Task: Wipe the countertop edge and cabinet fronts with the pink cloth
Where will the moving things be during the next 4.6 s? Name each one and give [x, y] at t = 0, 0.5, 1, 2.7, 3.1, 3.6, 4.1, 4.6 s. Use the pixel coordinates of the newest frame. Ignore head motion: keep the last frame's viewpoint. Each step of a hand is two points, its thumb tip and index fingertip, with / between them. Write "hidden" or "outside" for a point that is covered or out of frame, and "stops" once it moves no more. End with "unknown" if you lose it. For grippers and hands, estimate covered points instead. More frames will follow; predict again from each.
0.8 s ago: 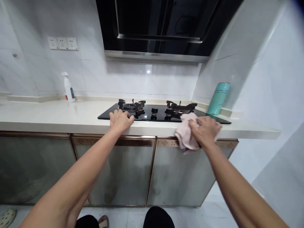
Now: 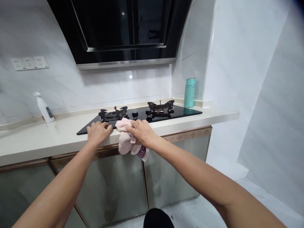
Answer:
pink cloth: [131, 139] [193, 127] [181, 130] [179, 132] [129, 141] [145, 135] [159, 130] [83, 152]
left hand: [110, 126]/[109, 127] [112, 126]/[110, 128] [114, 128]/[112, 128] [114, 128]/[113, 130] [111, 128]/[111, 130] [111, 128]/[112, 131] [65, 140]/[69, 143] [65, 143]/[71, 146]
right hand: [133, 137]/[126, 128] [190, 126]/[188, 116] [180, 132]/[177, 123] [172, 134]/[170, 127] [126, 135]/[122, 130] unknown

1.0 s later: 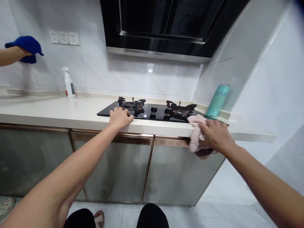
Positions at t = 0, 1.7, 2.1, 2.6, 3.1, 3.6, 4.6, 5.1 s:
pink cloth: [199, 136] [197, 138] [144, 133] [161, 131] [176, 130] [100, 131] [117, 134] [164, 135]
left hand: [132, 116]/[129, 116] [132, 116]/[129, 118] [129, 115]/[128, 117] [129, 116]/[129, 119] [87, 116]/[88, 120] [86, 118]/[89, 122] [107, 136]/[109, 123] [116, 141]/[117, 129]
right hand: [198, 138]/[198, 128] [189, 138]/[189, 130] [143, 127]/[140, 120] unknown

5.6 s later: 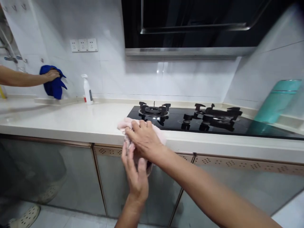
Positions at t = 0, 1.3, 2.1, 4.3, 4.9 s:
pink cloth: [140, 136] [229, 134] [261, 140] [163, 134] [143, 137]
left hand: [140, 158]/[133, 144] [244, 157]/[205, 129] [282, 150]/[264, 130] [160, 139]/[161, 128] [142, 154]/[132, 130]
right hand: [130, 139]/[127, 130] [237, 126]/[225, 118] [299, 142]/[270, 139] [145, 130]/[139, 120] [139, 148]/[141, 129]

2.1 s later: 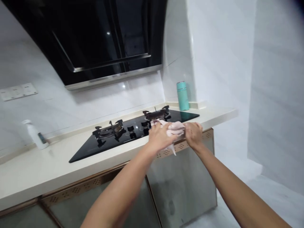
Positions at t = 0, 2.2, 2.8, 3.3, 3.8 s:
pink cloth: [171, 133] [103, 159] [91, 169] [114, 156] [151, 135]
left hand: [179, 136]/[171, 125] [105, 164]/[105, 153] [95, 185]/[80, 166] [81, 180]/[77, 169] [88, 172]/[83, 168]
right hand: [187, 126]/[180, 128] [79, 167]/[77, 158] [86, 182]/[89, 161] [112, 152]/[115, 149] [144, 140]/[154, 135]

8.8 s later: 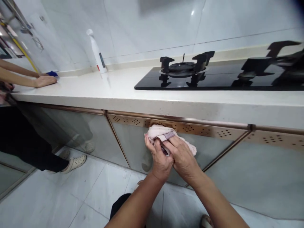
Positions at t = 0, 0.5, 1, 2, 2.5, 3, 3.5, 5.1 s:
pink cloth: [167, 137] [153, 133] [159, 141] [170, 152] [133, 146] [141, 140] [152, 131] [118, 132]
left hand: [174, 149]/[159, 137] [155, 141]/[150, 133] unknown
right hand: [168, 153]/[162, 142] [199, 157]/[202, 148] [193, 147]/[204, 137] [199, 142]/[216, 133] [197, 142]/[214, 132] [198, 142]/[216, 133] [199, 142]/[216, 133] [202, 143]/[217, 133]

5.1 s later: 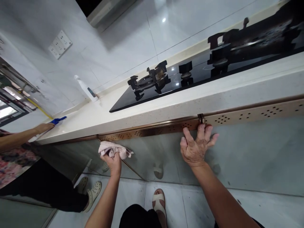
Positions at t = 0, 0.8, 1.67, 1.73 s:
pink cloth: [114, 150] [162, 144] [171, 140] [178, 136]
left hand: [117, 152]/[112, 149] [164, 153]/[160, 144] [154, 146]/[152, 135] [153, 145]/[152, 134]
right hand: [183, 139]/[185, 129] [177, 158]/[174, 145] [170, 145]/[172, 139] [177, 142]/[182, 136]

